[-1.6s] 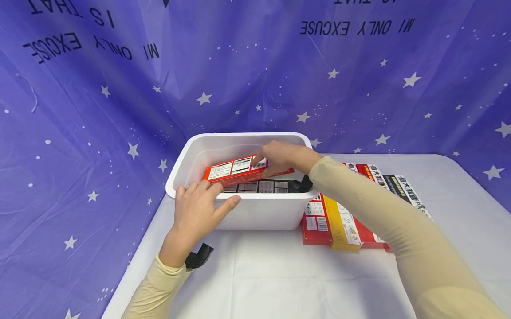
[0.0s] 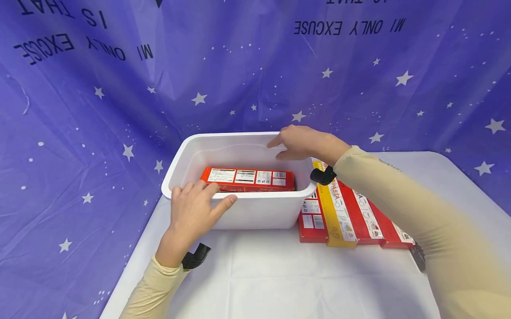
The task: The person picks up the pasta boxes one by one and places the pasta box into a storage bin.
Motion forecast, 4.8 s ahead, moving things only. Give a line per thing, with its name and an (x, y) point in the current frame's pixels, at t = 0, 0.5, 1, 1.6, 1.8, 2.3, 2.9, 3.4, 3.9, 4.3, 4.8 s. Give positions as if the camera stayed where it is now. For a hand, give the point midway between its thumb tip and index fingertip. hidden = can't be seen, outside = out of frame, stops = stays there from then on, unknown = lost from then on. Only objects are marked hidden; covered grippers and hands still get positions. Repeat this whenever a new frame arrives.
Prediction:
black pasta box: (418, 255) (418, 255) (418, 255) (418, 255) (418, 255) (418, 255) (418, 255) (421, 218) (421, 215) (419, 210) (418, 207)
right hand: (272, 154) (298, 154) (339, 160) (388, 176) (401, 184) (421, 206) (419, 227) (415, 229) (418, 224) (420, 219) (419, 217)

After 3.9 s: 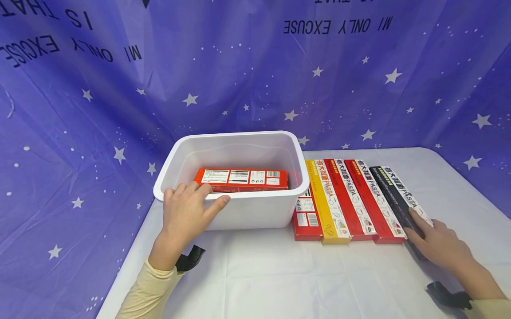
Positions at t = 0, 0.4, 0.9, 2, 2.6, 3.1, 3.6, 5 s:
black pasta box: (405, 208) (403, 202) (404, 201) (404, 194) (402, 174) (383, 156) (359, 141) (290, 137)
right hand: (410, 219) (412, 214) (411, 213) (417, 203) (420, 184) (404, 165) (384, 153) (314, 141)

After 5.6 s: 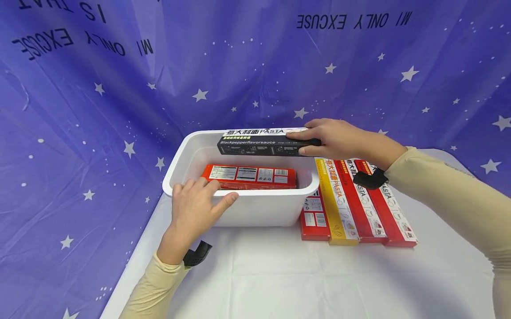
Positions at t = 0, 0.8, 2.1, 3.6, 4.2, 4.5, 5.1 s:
black pasta box: (270, 143) (241, 152) (239, 160) (248, 167) stops
right hand: (293, 145) (253, 154) (250, 159) (266, 151) (318, 145) (350, 154) (393, 170)

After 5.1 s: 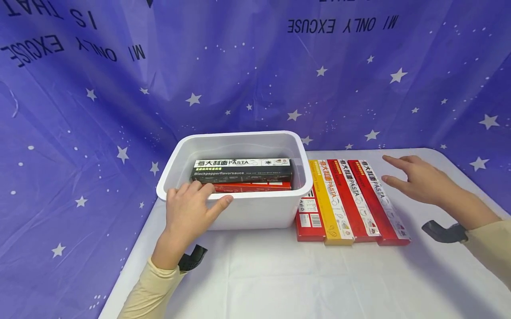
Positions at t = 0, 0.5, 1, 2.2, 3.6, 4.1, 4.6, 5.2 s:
red tomato sauce pasta box: (378, 201) (378, 201) (378, 201) (378, 199) (381, 192) (386, 170) (374, 151) (339, 127)
right hand: (384, 170) (385, 186) (378, 198) (376, 206) (386, 205) (394, 184) (385, 161) (349, 138)

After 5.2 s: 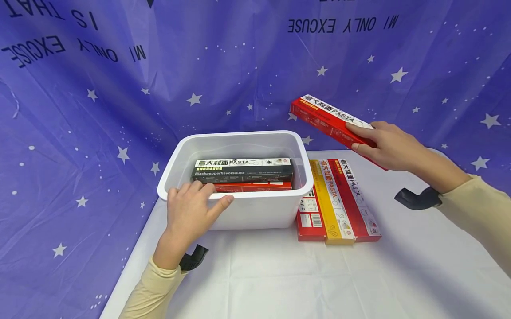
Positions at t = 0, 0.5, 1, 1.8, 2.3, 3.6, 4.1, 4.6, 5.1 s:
red tomato sauce pasta box: (339, 127) (300, 123) (274, 127) (244, 145) (238, 151) (235, 155) (236, 155) (241, 161) (242, 161)
right hand: (350, 138) (313, 131) (286, 134) (253, 149) (246, 154) (245, 159) (247, 160) (253, 153) (256, 152)

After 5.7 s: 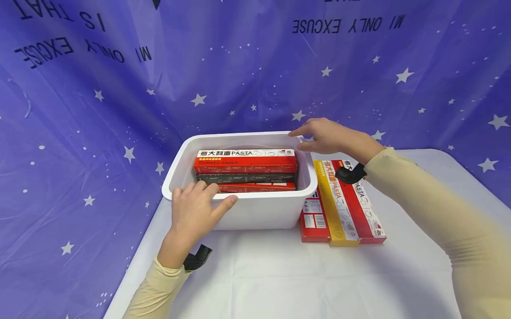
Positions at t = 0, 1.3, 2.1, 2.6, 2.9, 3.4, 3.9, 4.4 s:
red tomato sauce pasta box: (358, 201) (358, 201) (357, 199) (358, 197) (363, 193) (362, 193) (365, 193) (369, 189)
right hand: (293, 144) (357, 180) (351, 209) (355, 208) (365, 209) (369, 210) (372, 208) (376, 200)

